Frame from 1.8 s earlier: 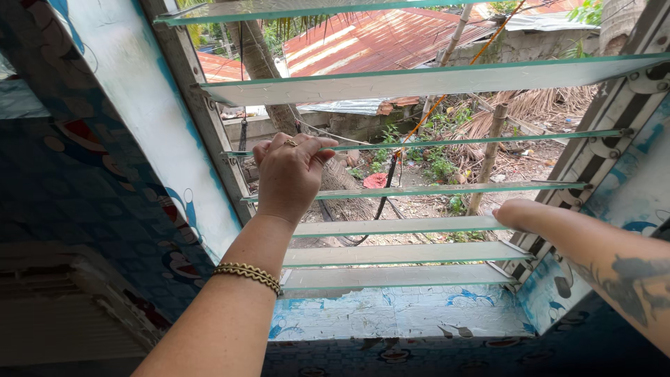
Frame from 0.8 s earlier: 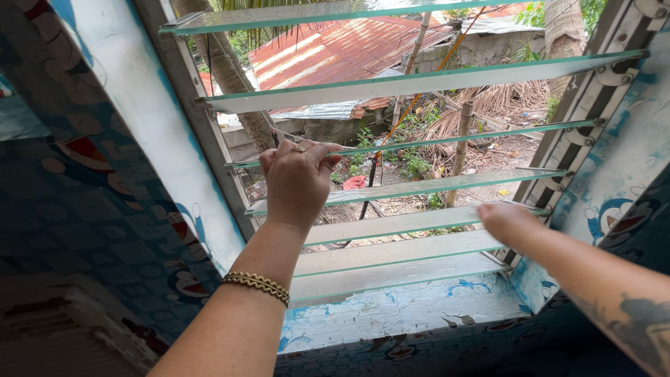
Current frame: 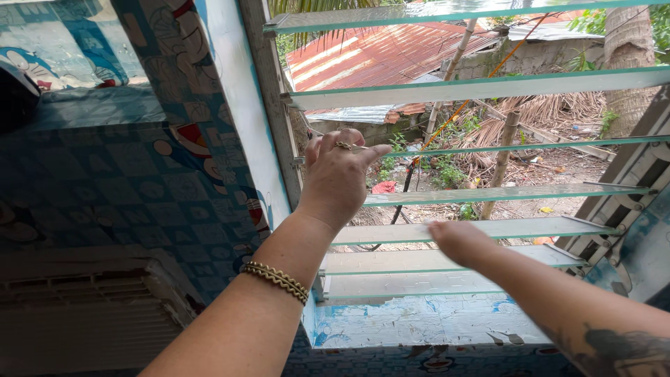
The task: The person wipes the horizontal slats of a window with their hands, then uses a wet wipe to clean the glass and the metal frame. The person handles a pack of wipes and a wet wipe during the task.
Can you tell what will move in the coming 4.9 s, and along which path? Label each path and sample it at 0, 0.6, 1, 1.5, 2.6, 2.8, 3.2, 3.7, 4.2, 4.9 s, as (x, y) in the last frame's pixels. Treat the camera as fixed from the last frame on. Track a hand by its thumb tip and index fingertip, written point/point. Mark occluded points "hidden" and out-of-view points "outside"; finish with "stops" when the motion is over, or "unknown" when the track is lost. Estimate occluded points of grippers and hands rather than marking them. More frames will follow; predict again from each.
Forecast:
white wet wipe: (430, 225) (340, 232) (423, 224) hidden (415, 228) (508, 224) (444, 226) (547, 223) (478, 234) (443, 238)
left hand: (354, 166)/(382, 150) (342, 162)/(346, 154) (340, 162)/(344, 156) (339, 160)/(344, 153) (340, 162)/(347, 154) stops
right hand: (429, 226)/(433, 233) (344, 235)/(348, 242) (416, 224)/(426, 233) (314, 229)/(320, 234) (425, 234)/(423, 235) (510, 221)/(511, 224) (455, 227)/(455, 229) (549, 222)/(547, 218) (498, 236)/(477, 227) (454, 237)/(444, 231)

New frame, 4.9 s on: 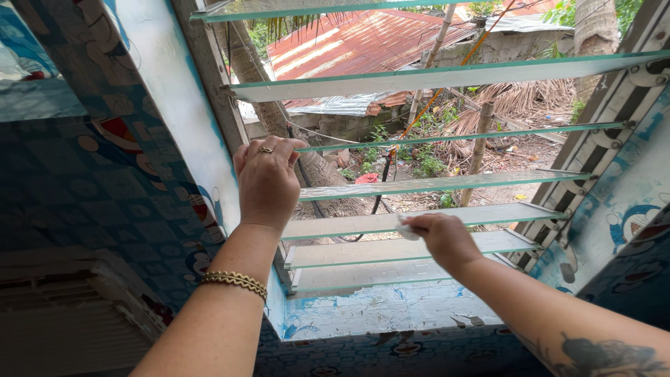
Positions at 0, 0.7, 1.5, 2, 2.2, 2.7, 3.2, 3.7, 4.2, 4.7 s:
white wet wipe: (407, 228) (331, 235) (302, 237) (426, 219) (488, 214) (384, 220) (496, 213) (471, 206) (429, 214) hidden
right hand: (417, 227)/(408, 222) (339, 231)/(334, 232) (308, 236)/(308, 237) (439, 220)/(433, 219) (499, 214)/(490, 211) (389, 226)/(388, 223) (495, 206)/(500, 219) (472, 207)/(479, 220) (435, 217)/(437, 223) (475, 201)/(487, 202)

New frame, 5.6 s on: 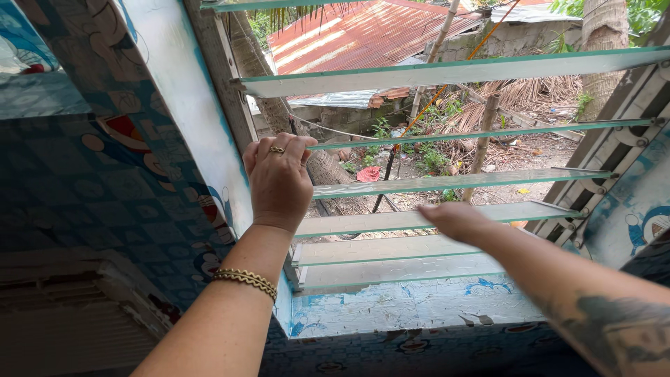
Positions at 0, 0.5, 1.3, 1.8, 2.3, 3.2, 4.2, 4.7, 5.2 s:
white wet wipe: hidden hidden hidden (391, 219) (421, 217) (473, 213) (486, 226) (493, 233) hidden
left hand: (304, 149)/(312, 143) (303, 150)/(311, 144) (308, 151)/(319, 146) (303, 151)/(311, 146) (309, 155)/(317, 146) (303, 155)/(306, 146) (368, 235)/(364, 223) (360, 227)/(361, 218) (363, 227)/(365, 218)
right hand: (421, 208)/(439, 220) (470, 206)/(475, 208) (486, 210)/(492, 212) (382, 229)/(393, 220) (365, 216)/(379, 221) (458, 237)/(476, 211) (493, 223)/(471, 212) (493, 237)/(484, 228) (374, 252)/(386, 249)

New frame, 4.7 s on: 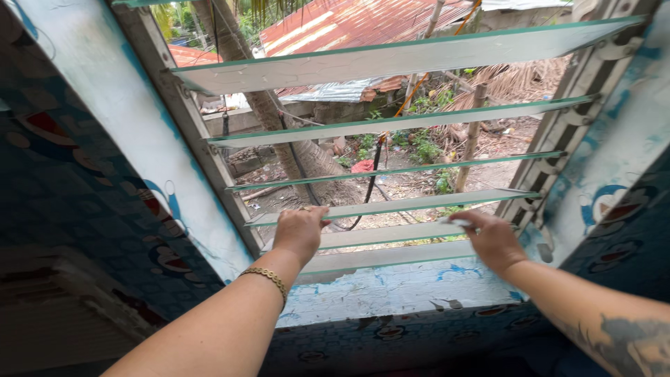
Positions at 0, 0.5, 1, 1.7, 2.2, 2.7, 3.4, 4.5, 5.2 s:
white wet wipe: (459, 222) hidden hidden hidden hidden hidden hidden hidden (346, 239)
left hand: (324, 221)/(326, 211) (329, 220)/(331, 211) (324, 222)/(321, 213) (336, 218)/(329, 212) (335, 220)/(330, 210) (335, 218)/(332, 209) (328, 226)/(322, 212) (268, 234)/(292, 218) (274, 231)/(292, 216)
right hand: (458, 226)/(450, 217) (344, 244)/(360, 241) (442, 221)/(443, 218) (427, 224)/(428, 225) (460, 226)/(474, 231) (455, 216)/(469, 216) (456, 223)/(462, 224) (381, 236)/(389, 237) (349, 249)/(349, 238)

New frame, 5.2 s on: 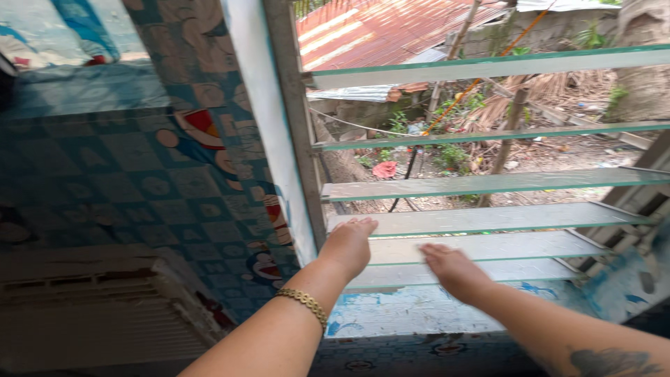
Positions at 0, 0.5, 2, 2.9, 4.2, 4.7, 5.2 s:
white wet wipe: (423, 249) (458, 251) hidden hidden hidden hidden hidden
left hand: (359, 238)/(375, 223) (382, 243)/(380, 229) (381, 237)/(379, 235) (399, 232)/(395, 225) (387, 235)/(391, 222) (393, 230)/(398, 218) (396, 230)/(400, 219)
right hand: (429, 260)/(424, 248) (462, 258)/(465, 250) (391, 260)/(387, 254) (450, 255)/(448, 255) (543, 241)/(554, 247) (546, 236)/(554, 242) (529, 229)/(539, 236)

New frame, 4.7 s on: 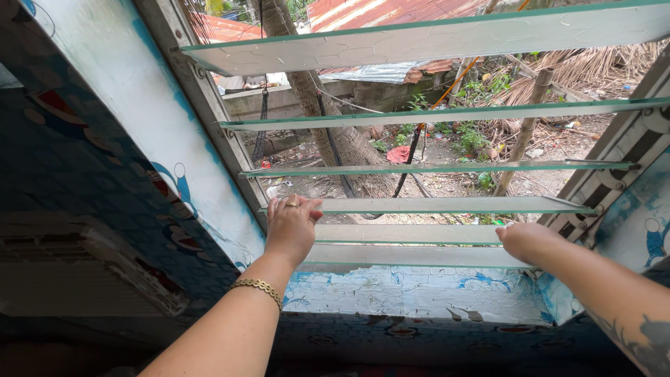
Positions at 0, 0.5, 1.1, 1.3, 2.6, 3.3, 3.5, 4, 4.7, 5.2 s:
white wet wipe: hidden hidden hidden (504, 232) hidden hidden hidden (501, 224) (460, 229) hidden
left hand: (311, 215)/(320, 204) (313, 214)/(320, 204) (310, 217)/(318, 207) (310, 218)/(317, 206) (312, 216)/(320, 205) (309, 219)/(316, 206) (310, 220)/(317, 208) (314, 217)/(318, 205) (305, 225)/(303, 207) (309, 229)/(305, 209)
right hand: (500, 230)/(512, 237) (489, 222)/(502, 230) (504, 236)/(501, 236) (510, 236)/(508, 235) (501, 232)/(514, 236) (487, 230)/(497, 238) (435, 237)/(443, 239) (492, 233)/(496, 235) (453, 235)/(461, 233) (322, 243)/(330, 246)

